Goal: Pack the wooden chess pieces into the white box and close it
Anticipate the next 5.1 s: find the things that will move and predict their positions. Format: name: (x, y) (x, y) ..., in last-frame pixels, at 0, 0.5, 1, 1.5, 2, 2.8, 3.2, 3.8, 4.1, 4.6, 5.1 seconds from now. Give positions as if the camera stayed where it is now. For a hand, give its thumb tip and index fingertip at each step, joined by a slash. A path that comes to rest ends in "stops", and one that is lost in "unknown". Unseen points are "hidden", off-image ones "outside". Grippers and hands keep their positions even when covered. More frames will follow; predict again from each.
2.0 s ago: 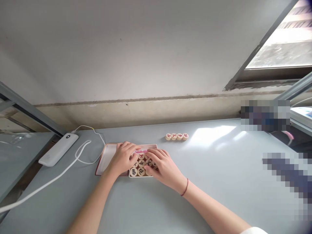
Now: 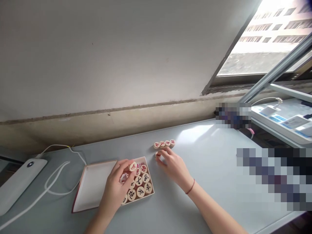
round wooden chess piece with red character: (133, 167) (130, 175) (130, 175) (130, 175) (130, 175) (130, 175) (130, 175) (130, 175) (130, 175) (132, 174) (136, 174)
left hand: (133, 171)/(134, 163) (135, 174)/(135, 162) (117, 174)/(119, 170) (122, 176)/(126, 172) (124, 180)/(128, 178) (123, 179)/(128, 178) (123, 179)/(127, 177) (119, 180)/(123, 172) (116, 177)/(121, 172) (130, 175)/(129, 174) (134, 174)/(135, 172)
right hand: (158, 157)/(157, 158) (157, 158)/(153, 153) (158, 157)/(155, 152) (161, 156)/(158, 154) (161, 156)/(159, 152) (160, 154)/(160, 152) (160, 155)/(160, 154) (149, 173)/(148, 166) (149, 173)/(148, 166) (144, 180)/(144, 165) (145, 183)/(142, 169)

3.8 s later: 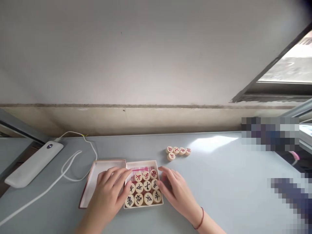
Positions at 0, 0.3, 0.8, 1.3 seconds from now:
round wooden chess piece with red character: (138, 177) (138, 177) (142, 178) (146, 178)
left hand: (128, 181)/(132, 173) (126, 177)/(131, 173) (139, 178)/(138, 175) (145, 178)/(146, 176)
right hand: (160, 179)/(159, 172) (160, 179)/(159, 172) (154, 186)/(155, 170) (155, 191)/(154, 174)

